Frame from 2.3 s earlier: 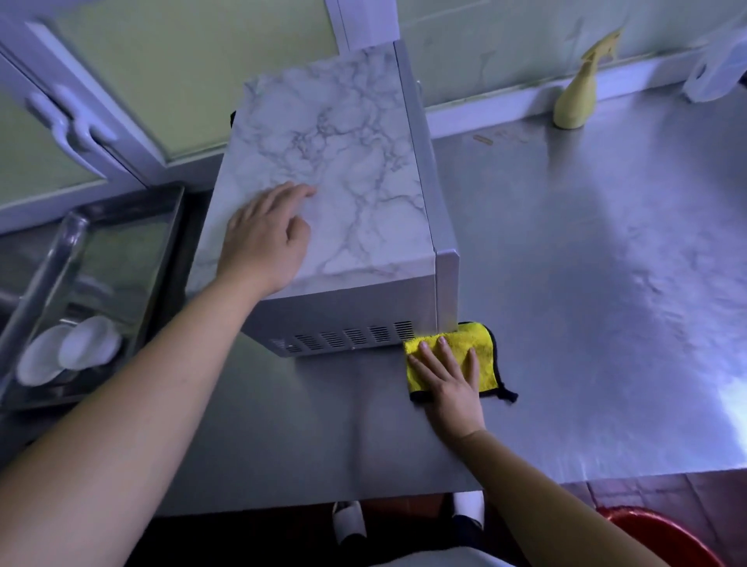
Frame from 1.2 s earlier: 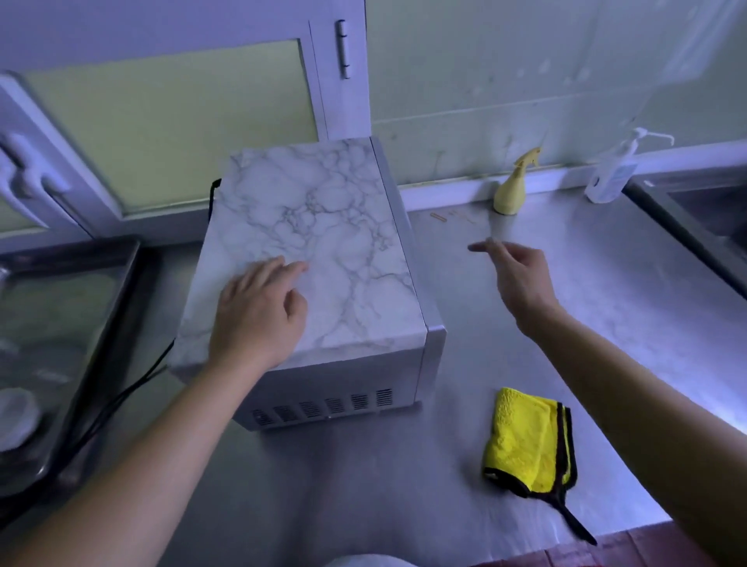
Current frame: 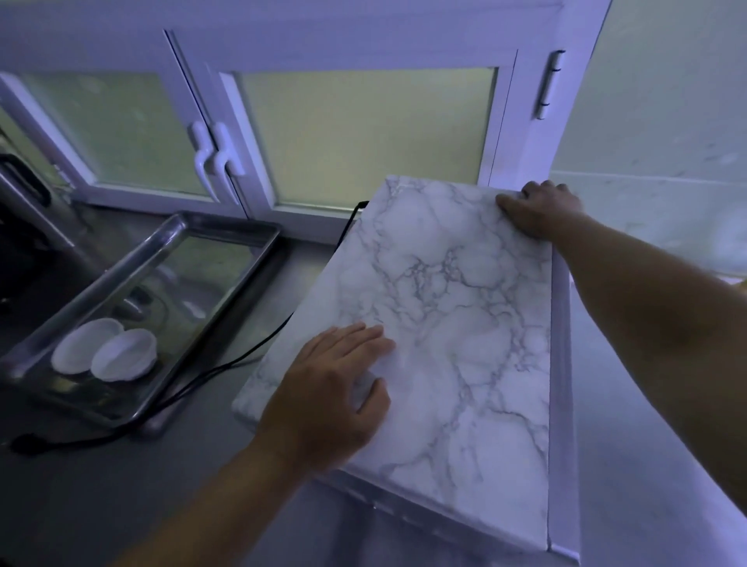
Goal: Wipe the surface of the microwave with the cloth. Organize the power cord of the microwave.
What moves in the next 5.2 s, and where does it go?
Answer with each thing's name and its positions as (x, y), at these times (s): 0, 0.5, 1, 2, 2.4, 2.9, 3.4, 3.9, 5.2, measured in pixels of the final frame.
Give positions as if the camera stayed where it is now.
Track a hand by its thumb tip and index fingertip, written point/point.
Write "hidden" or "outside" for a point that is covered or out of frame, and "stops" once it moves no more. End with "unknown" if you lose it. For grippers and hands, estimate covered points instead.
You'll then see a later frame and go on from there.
marble-topped microwave: (420, 345) (417, 364) (395, 430) (328, 455) (385, 433) (412, 417) (425, 377) (443, 297) (417, 287)
black power cord with plug: (193, 383) (193, 383) (193, 383) (194, 428) (177, 509) hidden hidden hidden (275, 406)
left hand: (378, 382)/(391, 348) (310, 336)/(329, 305) (287, 296)/(297, 270) (176, 450)/(194, 430) (192, 496)/(214, 466) outside/(218, 535) (225, 482)/(220, 473) (279, 351)/(278, 326) outside
right hand: (505, 196)/(529, 194) (572, 241)/(614, 245) (646, 438)/(704, 455) outside/(426, 502) outside outside/(668, 541) (437, 509)/(592, 480) (444, 354)/(565, 338) outside

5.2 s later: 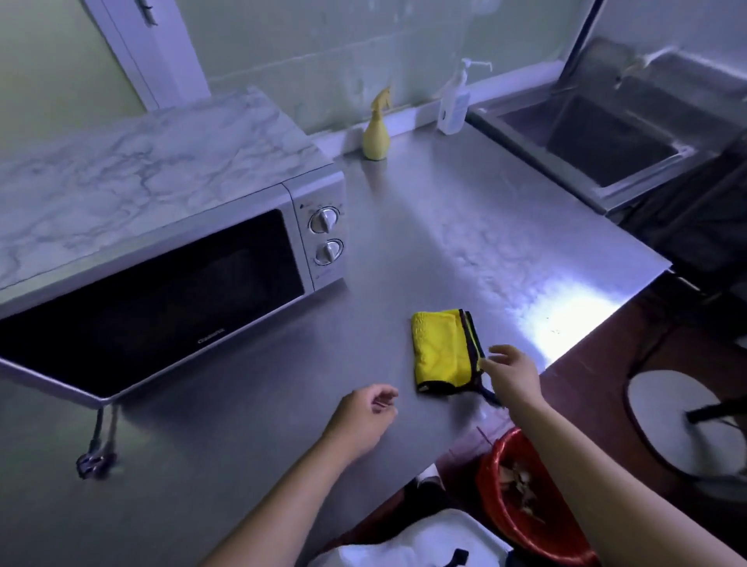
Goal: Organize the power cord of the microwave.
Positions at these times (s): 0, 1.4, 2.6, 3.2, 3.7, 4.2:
yellow cloth with black trim: (446, 350) (435, 348) (436, 221) (421, 160) (429, 149) (428, 152)
left hand: (392, 410)/(399, 398) (415, 346)/(396, 342) (419, 216)/(404, 199) (410, 166)/(404, 153) (415, 202)/(408, 186) (347, 275)/(355, 261)
right hand: (483, 366)/(484, 355) (462, 337)/(477, 332) (461, 201)/(450, 193) (433, 153)/(438, 140) (420, 154)/(426, 147) (381, 193)/(379, 192)

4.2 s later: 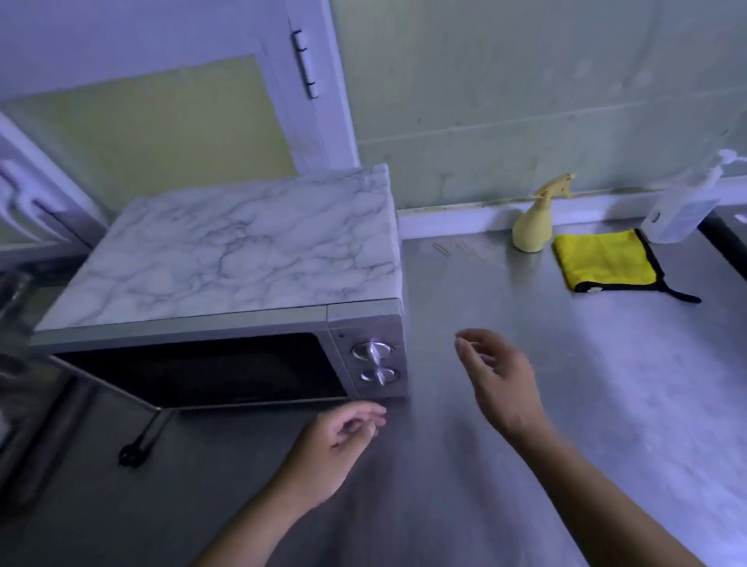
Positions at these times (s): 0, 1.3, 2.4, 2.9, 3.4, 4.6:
black power cord with plug: (145, 435) (137, 431) (76, 316) (111, 178) outside (618, 109)
left hand: (366, 428)/(383, 417) (134, 444)/(133, 439) (107, 308)/(80, 304) (104, 182)/(100, 170) outside (342, 185)/(332, 150)
right hand: (457, 341)/(454, 339) (270, 383)/(286, 349) (240, 272)/(277, 243) (235, 272)/(276, 242) (250, 263)/(277, 247) (717, 121)/(699, 170)

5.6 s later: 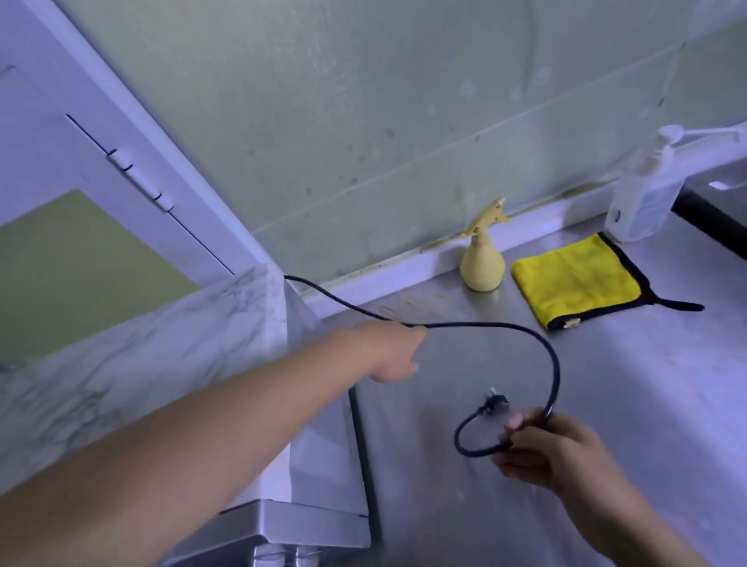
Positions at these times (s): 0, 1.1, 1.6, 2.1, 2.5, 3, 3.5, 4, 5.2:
black power cord with plug: (514, 329) (476, 376) (476, 376) (488, 401) (456, 516) outside outside outside outside
thin yellow rubber band: hidden (430, 310) (450, 315) hidden hidden hidden hidden hidden hidden
left hand: (417, 361)/(416, 346) (335, 339)/(339, 341) (332, 342)/(332, 348) (323, 351)/(338, 354) outside outside outside outside outside
right hand: (512, 442)/(510, 432) (446, 308)/(438, 314) (448, 317)/(448, 314) (428, 476)/(428, 472) outside outside outside outside (316, 561)/(354, 556)

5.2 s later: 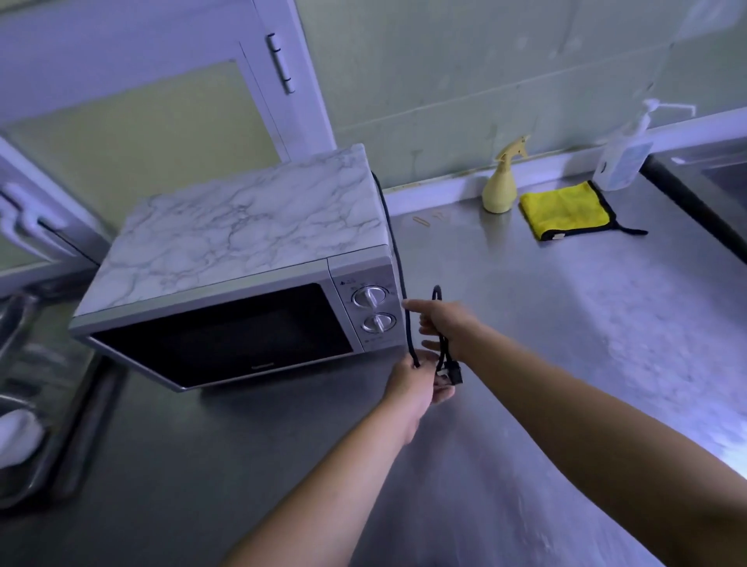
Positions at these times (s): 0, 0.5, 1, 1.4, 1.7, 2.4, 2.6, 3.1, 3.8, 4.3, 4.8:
black power cord with plug: (434, 345) (445, 312) (445, 307) (456, 311) (432, 336) (421, 335) (421, 334) (434, 326) (433, 329) (448, 325) (444, 329)
thin yellow rubber band: hidden hidden hidden hidden hidden (491, 340) (477, 349) (452, 344) (439, 346) (429, 347) (446, 357)
left hand: (430, 360)/(439, 358) (461, 349)/(434, 343) (483, 346)/(477, 346) (469, 355)/(469, 347) (445, 374)/(443, 367) (429, 375)/(429, 365) (429, 375)/(428, 365) (433, 362)/(433, 342) (426, 368)/(431, 364) (403, 369)/(397, 386) (441, 385)/(443, 397)
right hand: (397, 307)/(413, 319) (440, 313)/(423, 306) (442, 309)/(427, 309) (443, 301)/(451, 292) (495, 399)/(494, 401) (486, 345)/(484, 343) (481, 341)/(469, 340) (411, 346)/(406, 348) (396, 338)/(403, 353) (428, 322)/(436, 343) (433, 317)/(432, 333)

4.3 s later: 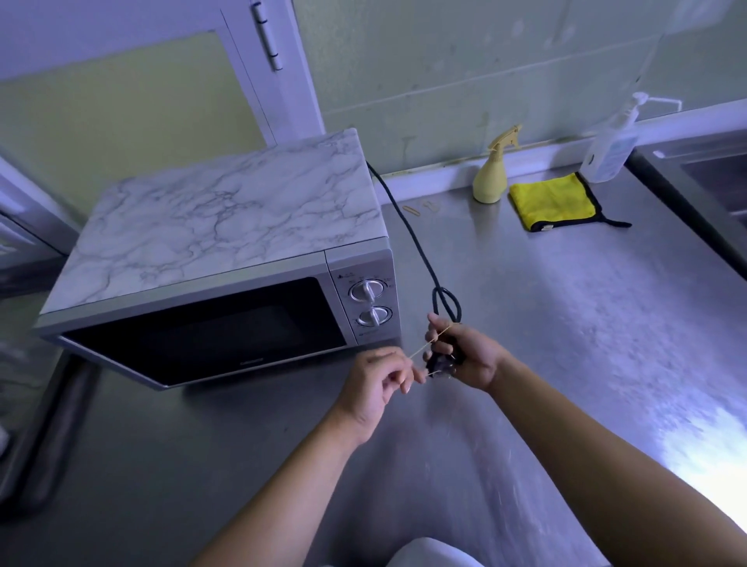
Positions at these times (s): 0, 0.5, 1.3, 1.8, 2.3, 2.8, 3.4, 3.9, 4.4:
black power cord with plug: (445, 318) (441, 323) (439, 313) (428, 326) (435, 315) (432, 318) (424, 320) (429, 324) (449, 321)
thin yellow rubber band: (430, 343) (448, 352) (427, 349) (431, 353) (443, 348) (440, 357) (431, 358) (446, 362) (478, 359)
left hand: (405, 365)/(401, 384) (445, 381)/(447, 394) (445, 336)/(434, 342) (447, 334)/(441, 337) (458, 327)/(454, 333) (454, 331)/(448, 334) (440, 334)/(435, 336) (447, 329)/(444, 335) (459, 327)/(469, 336)
right hand: (427, 316)/(435, 337) (430, 311)/(431, 327) (432, 341)/(444, 348) (467, 381)/(467, 350) (444, 361)/(440, 352) (444, 362)/(438, 350) (433, 355)/(424, 352) (448, 380)/(471, 392) (496, 369)/(509, 403)

